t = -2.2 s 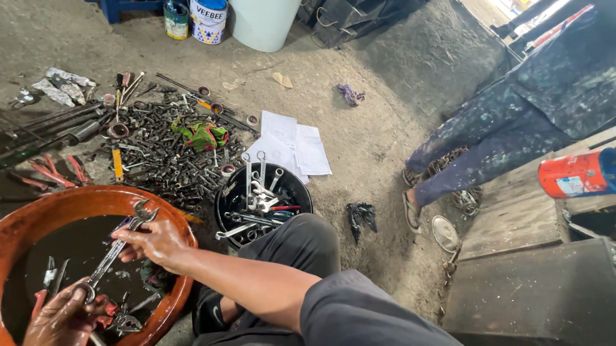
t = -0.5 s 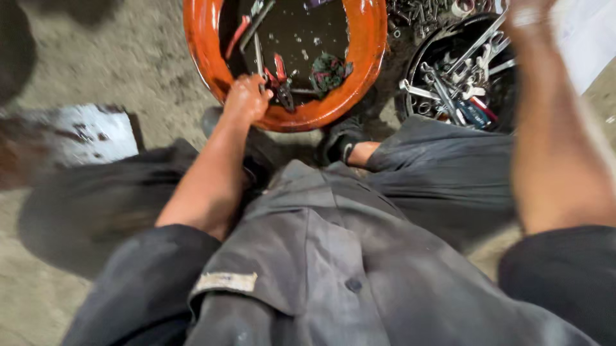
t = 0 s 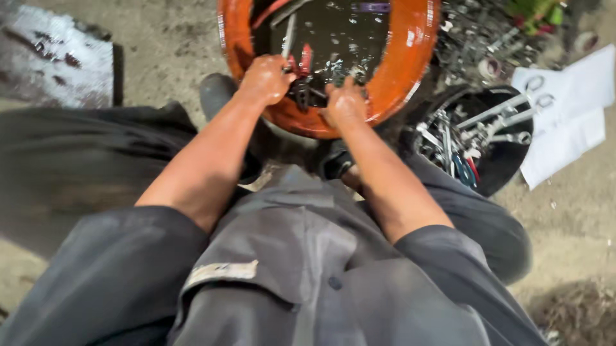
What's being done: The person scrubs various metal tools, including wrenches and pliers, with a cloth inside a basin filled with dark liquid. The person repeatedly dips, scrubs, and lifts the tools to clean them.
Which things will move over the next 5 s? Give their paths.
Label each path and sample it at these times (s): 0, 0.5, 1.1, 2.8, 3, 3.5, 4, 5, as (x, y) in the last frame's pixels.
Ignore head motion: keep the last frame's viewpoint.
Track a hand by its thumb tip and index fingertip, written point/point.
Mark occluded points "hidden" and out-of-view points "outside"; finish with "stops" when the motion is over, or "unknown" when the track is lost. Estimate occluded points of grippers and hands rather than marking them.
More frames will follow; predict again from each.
dark wet cloth: (350, 83) hidden hidden (462, 19) stops
bunch of steel wrenches: hidden (294, 30) (306, 57) (288, 54) (286, 69) (339, 55) (336, 60) (303, 44)
left hand: (298, 76)/(290, 66) (298, 61)/(289, 56) (318, 87)/(325, 87) (294, 97)/(280, 86) (298, 95)/(277, 98) (333, 71)/(326, 74) (330, 69)/(336, 61) (311, 48)/(308, 46)
right hand: (328, 114)/(338, 92) (339, 116)/(348, 116) (332, 110)/(340, 118) (340, 66)/(344, 54) (322, 20)/(322, 10) (343, 83)/(338, 82) (333, 94)/(332, 80) (328, 89)/(347, 71)

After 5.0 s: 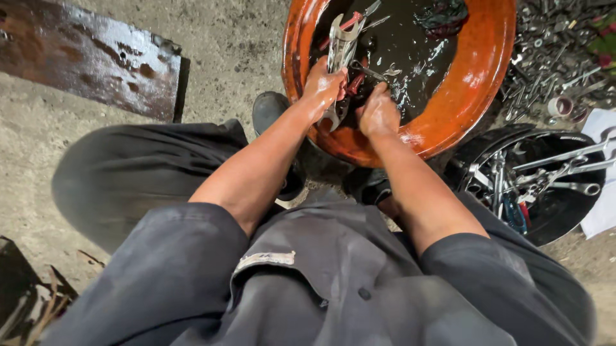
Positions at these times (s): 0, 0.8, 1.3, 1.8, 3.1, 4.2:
dark wet cloth: (443, 17) (443, 17) (451, 18) hidden hidden (470, 86)
bunch of steel wrenches: (338, 62) (366, 79) (347, 70) (353, 74) (360, 85) (375, 92)
left hand: (346, 67)/(343, 64) (374, 84)/(360, 74) (360, 81)/(355, 86) (360, 89)/(373, 77) (353, 95)/(356, 99) (365, 107)/(355, 107)
right hand: (361, 109)/(383, 91) (369, 116)/(362, 95) (426, 58)/(436, 17) (419, 71)/(420, 77) (409, 56)/(421, 57) (446, 72)/(481, 63)

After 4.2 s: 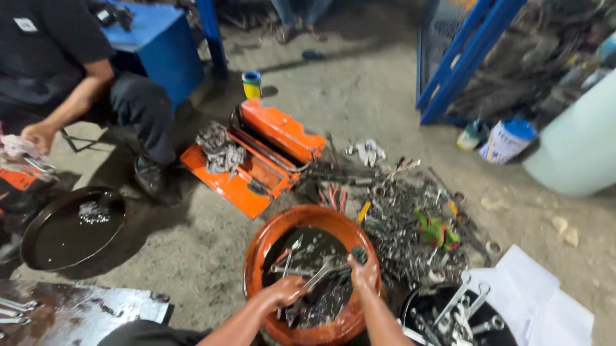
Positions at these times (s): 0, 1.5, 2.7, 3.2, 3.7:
dark wet cloth: (359, 256) (314, 269) (314, 282) (323, 279) (354, 274)
bunch of steel wrenches: (316, 277) (319, 250) (312, 261) (320, 255) (310, 253)
left hand: (311, 288)/(306, 291) (308, 242)/(327, 259) (312, 258)/(322, 266) (317, 267)/(327, 264) (307, 268)/(312, 262)
right hand: (349, 254)/(368, 247) (326, 276)/(323, 267) (317, 296)/(314, 284) (324, 291)/(327, 280) (351, 277)/(353, 273)

